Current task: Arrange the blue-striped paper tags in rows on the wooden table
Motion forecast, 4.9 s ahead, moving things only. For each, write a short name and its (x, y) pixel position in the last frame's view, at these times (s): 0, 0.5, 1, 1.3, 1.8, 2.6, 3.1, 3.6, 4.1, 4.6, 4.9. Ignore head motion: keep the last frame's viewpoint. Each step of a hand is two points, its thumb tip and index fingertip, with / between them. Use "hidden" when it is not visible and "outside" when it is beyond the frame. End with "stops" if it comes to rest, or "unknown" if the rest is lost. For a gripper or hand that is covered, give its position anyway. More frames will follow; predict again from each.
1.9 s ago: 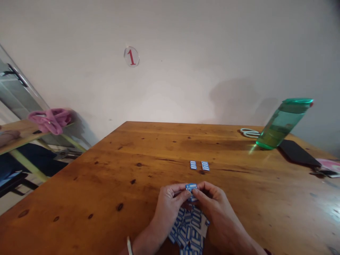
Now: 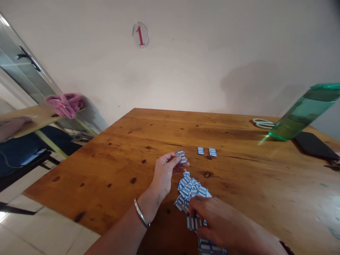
small stack of blue-striped tags: (181, 157) (181, 157) (182, 158) (182, 158) (182, 158) (189, 165) (192, 170) (183, 160) (180, 156) stops
long blue-striped paper tag: (194, 223) (192, 223) (191, 224) (192, 231) (197, 206) (203, 172) (201, 172) (196, 178) (166, 202) stops
left hand: (184, 156)/(182, 158) (184, 156)/(183, 157) (184, 156)/(184, 158) (184, 157)/(184, 159) (184, 157)/(184, 159) (191, 163)/(190, 165) (195, 168)/(194, 172) (186, 159)/(185, 163) (182, 156)/(181, 159) (181, 156)/(179, 158) (180, 156)/(178, 157)
right hand: (203, 225)/(193, 219) (202, 230)/(187, 220) (201, 228)/(185, 221) (199, 227)/(188, 228) (189, 217)/(187, 219) (202, 167)/(201, 171) (201, 166)/(206, 173) (195, 174)/(201, 181) (185, 192)/(180, 189) (199, 205)/(191, 207) (206, 194)/(193, 191)

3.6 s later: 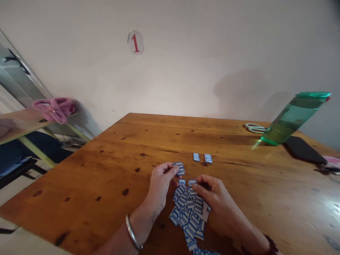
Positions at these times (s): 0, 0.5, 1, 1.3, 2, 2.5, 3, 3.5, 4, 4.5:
small stack of blue-striped tags: (178, 169) (175, 165) (174, 165) (173, 165) (172, 164) (173, 164) (173, 164) (173, 165) (174, 166) (176, 167)
long blue-striped paper tag: (192, 187) (161, 216) stops
left hand: (182, 167)/(180, 171) (177, 164)/(176, 167) (176, 164)/(174, 166) (175, 164)/(173, 166) (174, 163)/(172, 165) (174, 163)/(174, 165) (175, 163)/(174, 166) (175, 164)/(174, 166) (176, 164)/(175, 168) (178, 166)/(176, 168)
right hand: (191, 183)/(197, 190) (180, 203)/(175, 200) (196, 218)/(188, 220) (202, 204)/(189, 202) (190, 188)/(185, 191) (193, 180)/(190, 185) (191, 179)/(185, 182) (192, 180)/(185, 182) (191, 184)/(186, 174) (192, 180)/(190, 183)

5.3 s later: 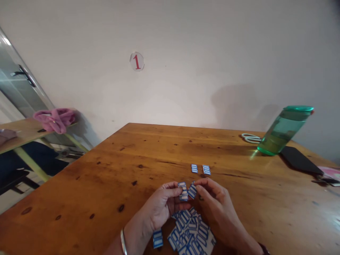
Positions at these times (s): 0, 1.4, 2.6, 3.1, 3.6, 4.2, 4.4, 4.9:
small stack of blue-striped tags: (183, 191) (174, 182) stops
blue-striped paper tag: (192, 190) (180, 196) stops
blue-striped paper tag: hidden hidden hidden (175, 203) (182, 198) hidden hidden hidden
left hand: (183, 191)/(181, 187) (176, 181)/(173, 182) stops
right hand: (196, 187)/(194, 189) (195, 227)/(189, 228) (180, 230)/(174, 221) (181, 228)/(173, 225) (181, 197)/(185, 202) (184, 208)/(180, 210) (199, 219)/(195, 225) outside

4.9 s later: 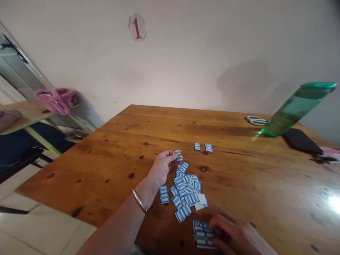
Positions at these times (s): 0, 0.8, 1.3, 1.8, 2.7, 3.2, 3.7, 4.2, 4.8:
small stack of blue-striped tags: (178, 156) (183, 160) (185, 163) (185, 163) (184, 162) (182, 159) stops
left hand: (178, 155)/(177, 155) (183, 159)/(183, 158) (185, 163)/(184, 160) (186, 163)/(183, 161) (184, 161)/(183, 159) (182, 158)/(180, 157) (182, 159)/(181, 159) (182, 157)/(178, 157) (181, 157)/(178, 158)
right hand: (216, 235)/(212, 235) (200, 185)/(196, 185) (200, 186)/(196, 185) (200, 186)/(195, 184) (196, 189)/(187, 184) (195, 181)/(192, 184) (190, 184)/(185, 179) (201, 188)/(197, 188) (192, 186)/(186, 181)

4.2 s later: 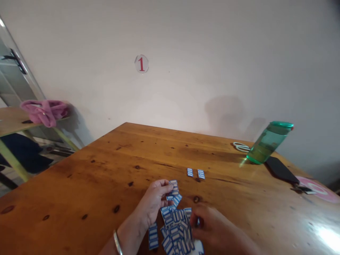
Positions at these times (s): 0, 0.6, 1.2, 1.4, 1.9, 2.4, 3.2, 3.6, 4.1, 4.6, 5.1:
small stack of blue-striped tags: (174, 188) (174, 187) (178, 190) (180, 194) (181, 197) (178, 194) (181, 203) (183, 204) (187, 204) (187, 201) (193, 193)
blue-striped paper tag: (177, 200) (177, 200) (188, 196) (187, 198) (189, 204) (188, 199) (193, 203) (194, 202) (195, 201) (195, 194) (209, 194)
left hand: (176, 186)/(172, 185) (175, 186)/(171, 186) (179, 189)/(175, 186) (183, 193)/(177, 191) (186, 196)/(182, 198) (182, 192)/(179, 194) (184, 207)/(182, 207) (185, 209)/(185, 209) (191, 206)/(189, 208) (191, 200)/(186, 202) (200, 190)/(193, 193)
right hand: (195, 226)/(191, 225) (185, 222)/(179, 215) (187, 200)/(193, 211) (186, 203)/(191, 214) (187, 209)/(189, 215) (190, 204)/(193, 213) (195, 205)/(194, 213) (196, 208)/(188, 199) (198, 193)/(193, 194) (196, 193)/(198, 200) (210, 188)/(212, 194)

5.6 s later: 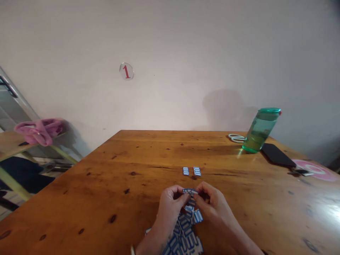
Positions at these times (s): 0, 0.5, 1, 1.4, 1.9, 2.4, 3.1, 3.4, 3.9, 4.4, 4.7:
left hand: (193, 193)/(189, 198) (192, 193)/(189, 198) (187, 191)/(187, 184) (190, 193)/(192, 196) (194, 194)/(192, 200) (192, 191)/(191, 200) (189, 189)/(188, 198) (189, 189)/(189, 197) (192, 192)/(192, 198) stops
right hand: (192, 194)/(196, 199) (191, 191)/(193, 198) (193, 190)/(191, 195) (193, 189)/(192, 194) (193, 191)/(193, 197) (193, 190)/(193, 197) (194, 189)/(196, 196) (194, 189)/(194, 196) (194, 190)/(193, 195) (190, 192)/(189, 194) (191, 191)/(189, 195)

